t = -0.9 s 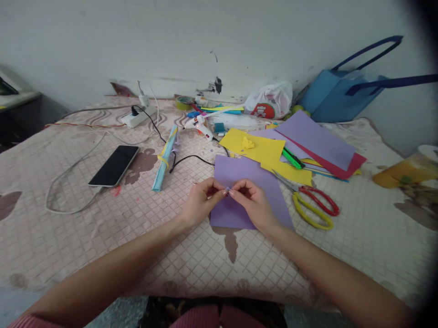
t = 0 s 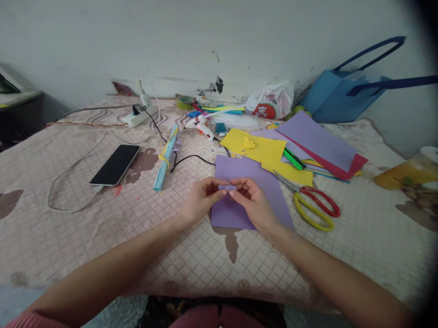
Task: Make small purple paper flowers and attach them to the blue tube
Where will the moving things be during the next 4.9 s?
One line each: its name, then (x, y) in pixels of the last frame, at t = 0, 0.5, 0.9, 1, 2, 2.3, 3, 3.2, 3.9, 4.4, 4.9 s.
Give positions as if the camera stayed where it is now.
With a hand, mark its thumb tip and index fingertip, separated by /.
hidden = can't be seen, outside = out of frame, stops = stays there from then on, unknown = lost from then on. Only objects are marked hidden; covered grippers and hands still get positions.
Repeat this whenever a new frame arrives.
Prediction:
left hand: (230, 193)/(229, 187) (230, 192)/(228, 189) (229, 191)/(227, 187) (229, 191)/(227, 187) (228, 194)/(229, 184) (228, 192)/(228, 185) (231, 193)/(228, 187) (230, 192)/(229, 186) (231, 193)/(230, 192) (230, 192)/(225, 194) (230, 190)/(222, 197)
right hand: (231, 191)/(233, 185) (230, 192)/(232, 185) (229, 193)/(231, 187) (229, 194)/(230, 188) (231, 193)/(233, 185) (231, 193)/(234, 188) (231, 194)/(232, 187) (230, 195)/(231, 192) (231, 194)/(235, 199) (230, 194)/(231, 200) (232, 192)/(231, 201)

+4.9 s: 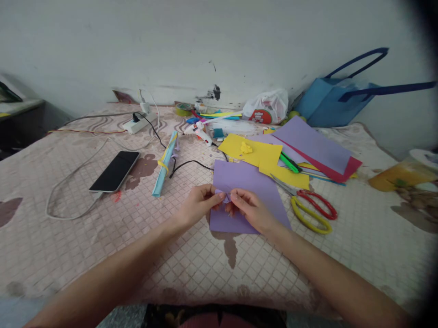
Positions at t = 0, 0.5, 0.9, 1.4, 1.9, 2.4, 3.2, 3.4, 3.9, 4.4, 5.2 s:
left hand: (228, 195)/(221, 202) (228, 196)/(221, 202) (227, 195)/(218, 204) (229, 200)/(224, 202) (227, 198)/(221, 202) (225, 200)/(222, 206) (227, 205)/(226, 210) (227, 204)/(223, 211) (223, 204)/(222, 211) (225, 200)/(223, 207) (227, 205)/(225, 212)
right hand: (230, 197)/(229, 205) (228, 199)/(231, 206) (225, 204)/(230, 208) (229, 199)/(233, 203) (234, 198)/(228, 194) (233, 200)/(227, 199) (233, 202)/(231, 207) (231, 203)/(229, 206) (229, 204)/(231, 209) (231, 202)/(232, 200) (232, 205)/(234, 211)

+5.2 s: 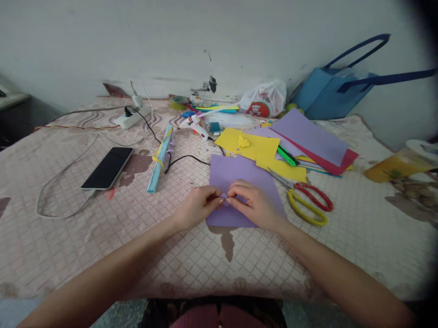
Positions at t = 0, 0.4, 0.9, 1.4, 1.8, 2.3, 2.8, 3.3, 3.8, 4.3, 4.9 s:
small purple paper flower: (224, 198) (224, 198) (225, 199) (225, 196) (223, 197) (224, 198) (222, 191) (226, 196) (224, 188) (226, 194) (226, 194)
left hand: (223, 200)/(221, 207) (224, 198)/(219, 204) (226, 194)/(223, 205) (225, 194)/(222, 202) (225, 195)/(220, 201) (225, 192)/(221, 201) (225, 189)/(219, 195) (226, 188)/(224, 198) (228, 198)/(222, 194) (227, 192)/(222, 198) (230, 204)/(223, 198)
right hand: (228, 200)/(230, 205) (226, 195)/(228, 201) (226, 196)/(232, 202) (226, 194)/(231, 200) (225, 193)/(230, 201) (225, 196)/(232, 204) (225, 193)/(227, 195) (227, 195)/(234, 199) (226, 190)/(229, 195) (228, 193)/(233, 197) (228, 195)/(234, 198)

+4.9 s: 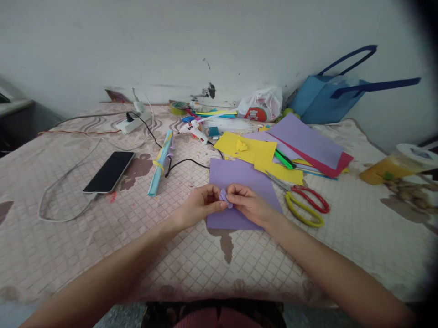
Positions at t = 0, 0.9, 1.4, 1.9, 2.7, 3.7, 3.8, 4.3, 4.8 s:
left hand: (229, 206)/(222, 200) (226, 194)/(219, 200) (226, 195)/(220, 198) (223, 192)/(218, 195) (226, 194)/(223, 201) (225, 191)/(221, 197) (223, 191)/(219, 194) (222, 187)/(220, 195) (222, 192)/(218, 189)
right hand: (227, 197)/(233, 200) (225, 196)/(229, 200) (227, 191)/(229, 199) (225, 196)/(228, 193) (227, 197)/(232, 199) (228, 191)/(231, 197) (229, 190)/(231, 195) (231, 187)/(235, 192) (231, 187)/(229, 189)

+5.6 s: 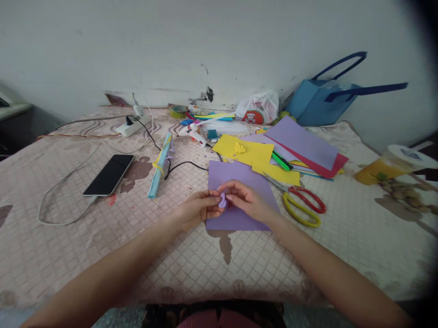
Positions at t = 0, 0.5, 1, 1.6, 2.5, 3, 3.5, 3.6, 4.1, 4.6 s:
left hand: (223, 200)/(222, 196) (217, 189)/(221, 195) (223, 199)/(221, 199) (222, 200)/(220, 202) (222, 200)/(221, 202) (222, 202)/(224, 204) (222, 206)/(221, 209) (224, 204)/(224, 209) (220, 197)/(218, 201) (226, 198)/(223, 207)
right hand: (226, 198)/(220, 192) (225, 198)/(226, 197) (225, 197)/(226, 200) (225, 199)/(223, 201) (224, 201)/(225, 205) (226, 202)/(225, 206) (224, 208)/(227, 213) (226, 206)/(229, 211) (220, 198)/(223, 201) (223, 201)/(229, 207)

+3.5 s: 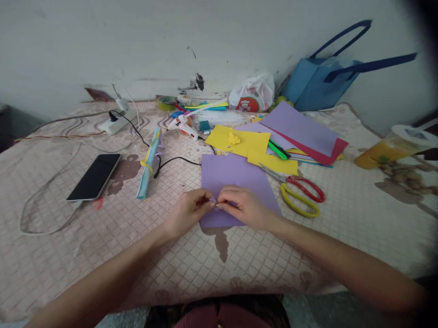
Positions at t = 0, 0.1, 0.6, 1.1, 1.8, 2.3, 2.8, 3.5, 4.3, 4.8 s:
small purple paper flower: (214, 202) (217, 202) (212, 194) (218, 203) (218, 181) (233, 148) stops
left hand: (215, 203)/(215, 206) (218, 202)/(218, 206) (213, 194)/(211, 198) (218, 195)/(216, 204) (206, 181)/(211, 191) (213, 191)/(213, 194) (208, 189)/(210, 193) (216, 187)/(215, 191) (210, 183)/(210, 181) (208, 183)/(207, 179)
right hand: (218, 205)/(221, 211) (219, 203)/(223, 208) (213, 194)/(216, 198) (216, 198)/(223, 204) (224, 177)/(229, 185) (238, 146)/(245, 149) (247, 155)/(248, 160) (232, 191)/(230, 187) (228, 199)/(223, 189) (229, 191)/(226, 195)

